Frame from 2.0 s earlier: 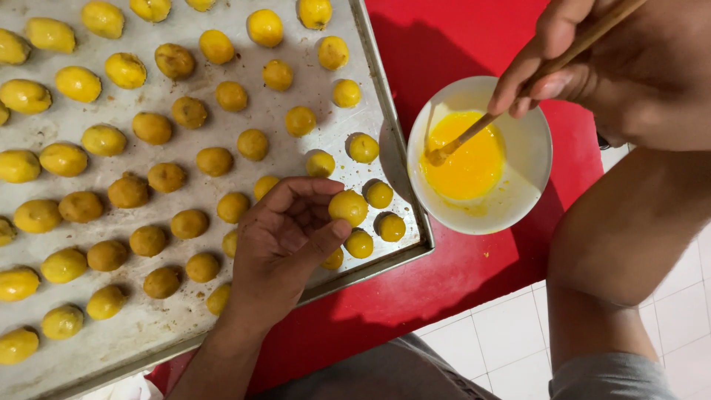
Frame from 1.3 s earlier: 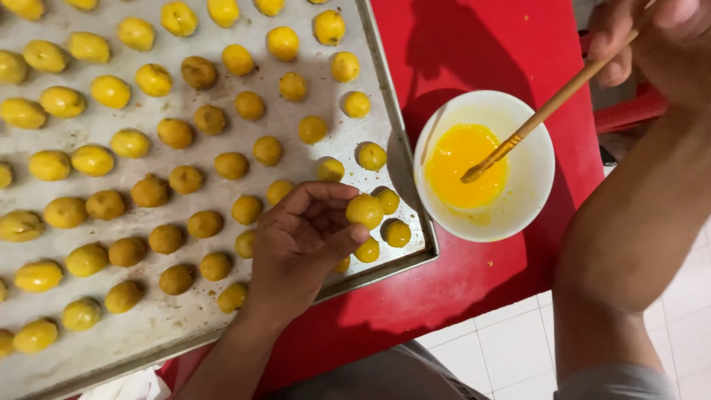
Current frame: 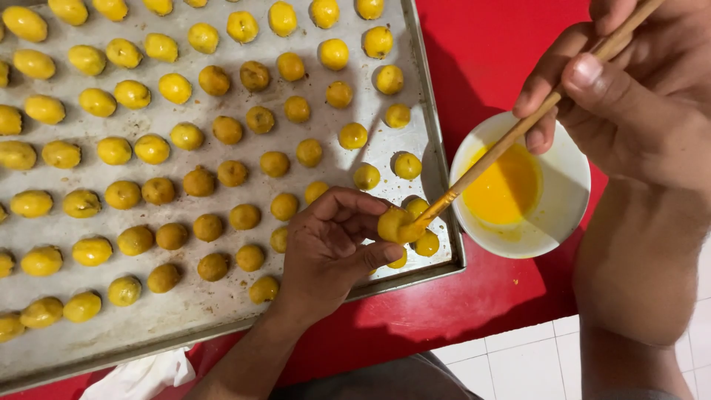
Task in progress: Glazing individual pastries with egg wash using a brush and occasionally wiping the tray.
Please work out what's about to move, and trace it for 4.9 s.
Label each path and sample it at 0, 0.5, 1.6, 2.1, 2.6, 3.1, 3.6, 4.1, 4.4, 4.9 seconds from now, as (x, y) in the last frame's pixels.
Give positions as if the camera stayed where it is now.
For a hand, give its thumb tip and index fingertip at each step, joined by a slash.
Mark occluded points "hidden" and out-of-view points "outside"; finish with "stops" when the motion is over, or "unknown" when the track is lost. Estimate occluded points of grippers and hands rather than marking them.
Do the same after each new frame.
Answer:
wooden-handled pastry brush: (533, 118) (532, 106) (547, 131) (550, 121) (544, 123) (555, 145) (538, 149) (540, 150) (530, 149) (541, 167)
round yellow pastry: (396, 226) (398, 229) (374, 212) (381, 215) (401, 225) (389, 219) (379, 221) (397, 235) (400, 236) (380, 221)
left hand: (399, 254)/(380, 214) (398, 254)/(386, 213) (379, 237)/(356, 205) (385, 239)/(365, 205) (400, 249)/(391, 206) (388, 241)/(368, 203) (381, 240)/(360, 203) (402, 253)/(376, 210) (402, 252)/(378, 208) (381, 239)/(357, 200)
right hand: (572, 64)/(596, 37) (578, 50)/(605, 21) (592, 101)/(634, 62) (600, 85)/(629, 46) (588, 100)/(631, 62) (628, 113)/(654, 73) (582, 132)/(622, 94) (591, 133)/(629, 97) (563, 143)/(607, 103) (625, 139)/(646, 107)

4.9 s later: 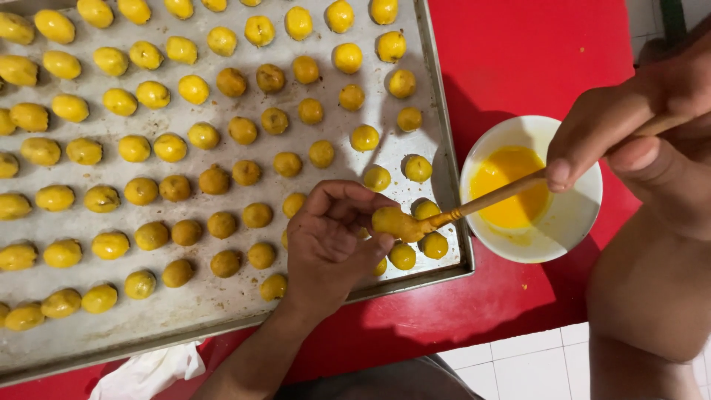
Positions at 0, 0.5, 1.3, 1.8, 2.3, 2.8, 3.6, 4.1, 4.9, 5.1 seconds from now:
wooden-handled pastry brush: (553, 171) (549, 169) (541, 178) (545, 186) (550, 176) (552, 179) (551, 175) (551, 182) (526, 185) (536, 177)
round yellow pastry: (391, 222) (392, 218) (403, 226) (381, 209) (392, 216) (394, 217) (395, 217) (399, 219) (402, 218) (395, 217)
left hand: (392, 240)/(369, 201) (395, 238)/(370, 200) (409, 245)/(375, 200) (383, 229)/(355, 195) (388, 236)/(376, 203) (387, 238)/(373, 210) (394, 242)/(390, 198) (403, 243)/(393, 204) (407, 242)/(393, 203) (399, 241)/(385, 201)
right hand: (638, 145)/(659, 114) (624, 142)/(579, 143) (602, 167)/(634, 108) (605, 175)/(602, 158) (621, 158)/(576, 162) (640, 160)/(563, 177) (650, 153)/(565, 170) (652, 164)/(567, 176) (590, 176)/(609, 146) (638, 161)/(554, 176)

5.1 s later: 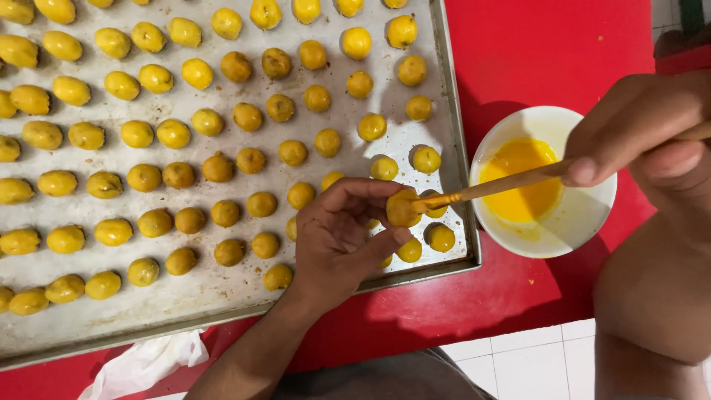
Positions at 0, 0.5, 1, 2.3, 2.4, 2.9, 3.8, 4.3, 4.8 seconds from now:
wooden-handled pastry brush: (555, 169) (559, 169) (555, 182) (543, 188) (543, 188) (549, 189) (589, 106) (670, 94) (604, 94)
round yellow pastry: (404, 208) (393, 203) (403, 207) (386, 203) (386, 204) (381, 203) (385, 192) (384, 193) (394, 198)
left hand: (408, 233)/(395, 192) (400, 229)/(380, 190) (412, 230)/(389, 195) (371, 218)/(385, 180) (371, 217)/(384, 180) (361, 216)/(376, 181) (373, 213)/(369, 177) (375, 214)/(368, 176) (391, 219)/(379, 184)
right hand: (669, 152)/(574, 168) (662, 148)/(573, 167) (667, 171)/(570, 187) (672, 185)/(576, 198) (671, 186)/(576, 197) (625, 171)/(601, 168) (556, 127)/(590, 102) (674, 51)/outside outside/(702, 23)

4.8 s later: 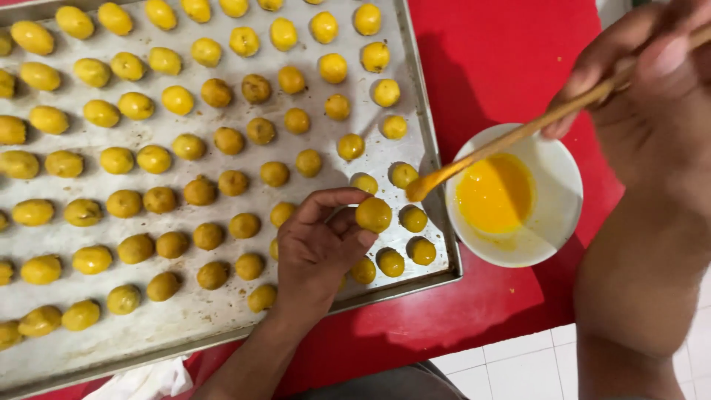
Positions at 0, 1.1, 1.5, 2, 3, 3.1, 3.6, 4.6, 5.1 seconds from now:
wooden-handled pastry brush: (558, 113) (535, 147) (523, 171) (525, 182) (530, 146) (532, 144) (530, 185) (538, 179) (521, 151)
round yellow pastry: (373, 214) (376, 220) (377, 222) (366, 217) (371, 211) (373, 211) (373, 226) (381, 229) hidden
left hand: (372, 235)/(359, 201) (374, 240)/(364, 205) (378, 240)/(366, 207) (358, 239)/(354, 200) (351, 225)/(352, 200) (356, 227)/(353, 199) (387, 243)/(369, 208) (390, 247)/(379, 212) (372, 252)/(402, 217)
right hand: (666, 42)/(634, 51) (603, 108)/(617, 84) (591, 140)/(592, 120) (601, 153)/(535, 157) (608, 115)/(580, 96) (607, 115)/(578, 102) (599, 164)/(609, 139) (626, 154)/(544, 149) (561, 139)/(557, 134)

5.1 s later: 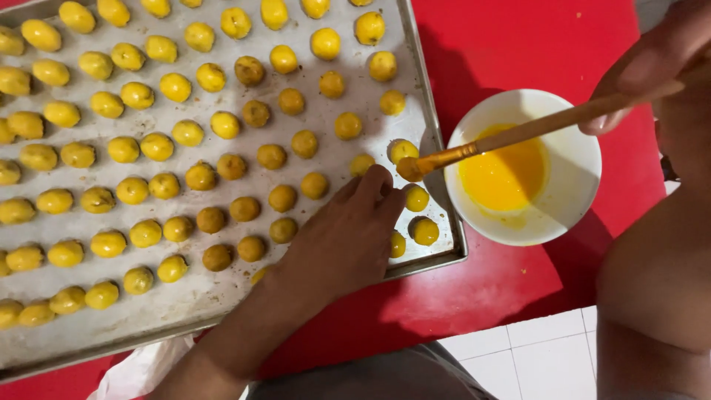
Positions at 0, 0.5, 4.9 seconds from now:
wooden-handled pastry brush: (544, 126) (554, 115) (605, 132)
left hand: (372, 233)/(403, 197) (377, 220)/(398, 201) (352, 237)/(351, 216)
right hand: (588, 109)/(586, 104) outside/(641, 68) (646, 93)/(612, 123)

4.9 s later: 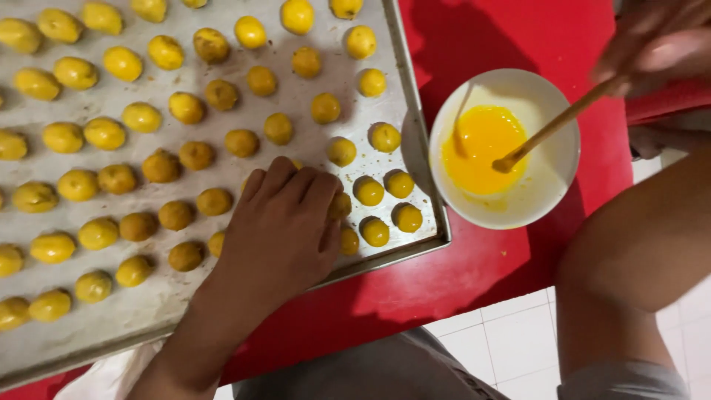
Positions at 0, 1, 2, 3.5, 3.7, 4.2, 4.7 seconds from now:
wooden-handled pastry brush: (578, 108) (541, 77) (636, 6) (539, 59) (532, 65) (517, 55) (500, 107)
round yellow pastry: (338, 206) (337, 202) (299, 120) (186, 131) (188, 130) (206, 144) (177, 105)
left hand: (329, 222)/(327, 199) (334, 220)/(332, 188) (300, 165)/(292, 108) (196, 193)/(170, 110) (198, 192)/(173, 112) (207, 203)/(193, 121) (199, 158)/(165, 78)
right hand: (618, 67)/(584, 98) (549, 70)/(579, 34) outside outside outside outside outside/(708, 58)

